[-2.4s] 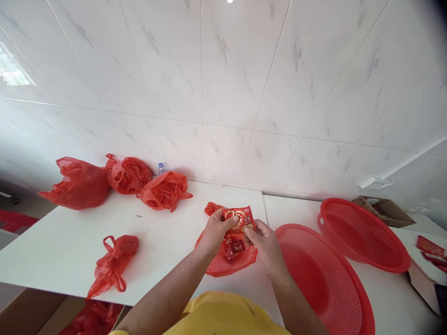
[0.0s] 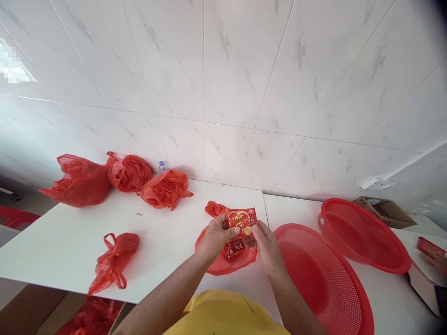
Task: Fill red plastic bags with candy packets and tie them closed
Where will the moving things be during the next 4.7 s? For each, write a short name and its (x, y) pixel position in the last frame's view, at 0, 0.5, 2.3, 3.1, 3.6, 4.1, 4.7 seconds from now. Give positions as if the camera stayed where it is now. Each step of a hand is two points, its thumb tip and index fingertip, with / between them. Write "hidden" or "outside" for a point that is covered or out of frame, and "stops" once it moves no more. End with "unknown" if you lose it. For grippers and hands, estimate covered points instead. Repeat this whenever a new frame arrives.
red plastic bag: (227, 260) (227, 260) (223, 246) (223, 242) (223, 242) (223, 242) (225, 246)
red and gold candy packet: (242, 221) (252, 222) (216, 250) hidden hidden hidden hidden
red patterned candy packet: hidden hidden hidden (223, 233) (230, 247) (235, 246) (243, 245)
left hand: (243, 228)/(241, 222) (222, 225)/(220, 224) (201, 259)/(202, 240) (226, 241)/(227, 235) (236, 254)/(230, 241) (228, 246)/(225, 237) (207, 259)/(213, 240)
right hand: (252, 224)/(245, 230) (260, 227)/(257, 234) (226, 252)/(220, 240) (228, 248)/(225, 236) (235, 239)/(236, 244) (244, 236)/(246, 244) (252, 239)/(253, 245)

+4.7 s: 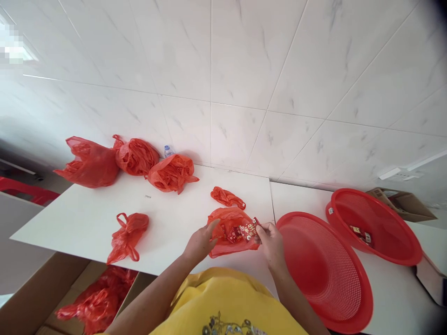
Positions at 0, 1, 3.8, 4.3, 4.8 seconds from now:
small red and white candy packet: hidden hidden (234, 242) (221, 236) (221, 236)
left hand: (213, 241)/(218, 223) (210, 240)/(210, 241) (208, 236)/(208, 237) stops

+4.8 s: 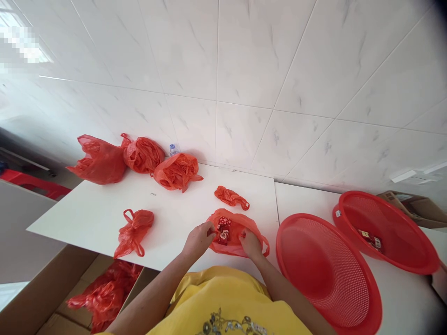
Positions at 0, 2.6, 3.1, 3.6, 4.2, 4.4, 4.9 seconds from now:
red plastic bag: (235, 233) (237, 231) (240, 232) (237, 232) (243, 223) (239, 221) (241, 214)
left hand: (212, 235)/(211, 236) (210, 232)/(211, 234) (210, 231)/(211, 232) (208, 227)/(210, 228) (210, 204)/(206, 206) (210, 200)/(209, 191) (215, 189)/(220, 188)
right hand: (241, 234)/(241, 234) (230, 252)/(221, 235) (236, 245)/(236, 231) (270, 253)/(268, 241) (278, 230)/(272, 225) (286, 220)/(287, 211) (275, 199)/(272, 202)

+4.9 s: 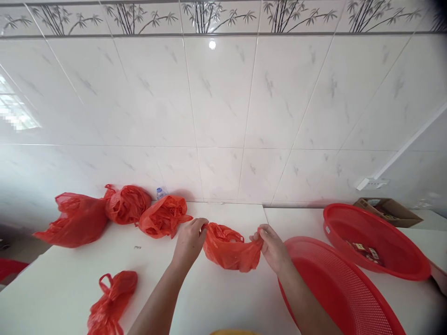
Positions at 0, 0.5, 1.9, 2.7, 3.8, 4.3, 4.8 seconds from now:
red plastic bag: (232, 251) (232, 260) (233, 254) (230, 256) (226, 270) hidden hidden
left hand: (203, 229)/(209, 227) (225, 237)/(226, 231) (230, 255)/(232, 254) (223, 249)/(226, 251) (213, 272)/(212, 256) unknown
right hand: (260, 228)/(259, 232) (227, 241)/(231, 244) (234, 236)/(228, 246) (233, 249)/(226, 246) (236, 268)/(241, 253) unknown

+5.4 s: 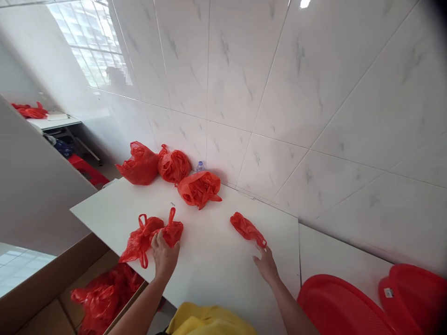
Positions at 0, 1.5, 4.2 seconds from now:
red plastic bag: (248, 230) (246, 270) (250, 279)
left hand: (176, 240)/(162, 230) (222, 244)/(222, 242) (235, 267)/(234, 255)
right hand: (255, 258)/(256, 247) (281, 272)/(280, 267) unknown

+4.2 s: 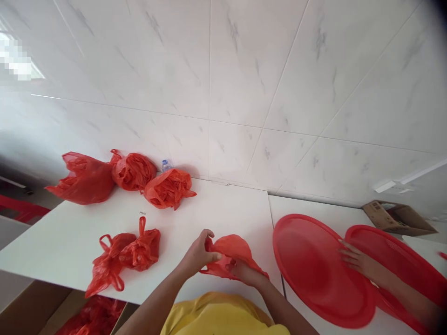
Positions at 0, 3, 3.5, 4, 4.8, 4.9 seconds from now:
red plastic bag: (232, 257) (229, 244) (237, 253) (241, 263) (230, 251) (231, 250)
bunch of candy packets: hidden (311, 284) (255, 267) (246, 256) (234, 247) (234, 247)
left hand: (216, 252)/(214, 242) (220, 237)/(221, 247) (228, 246)/(226, 237) (234, 251)/(239, 244) (215, 258)/(205, 237) (213, 263)/(206, 242)

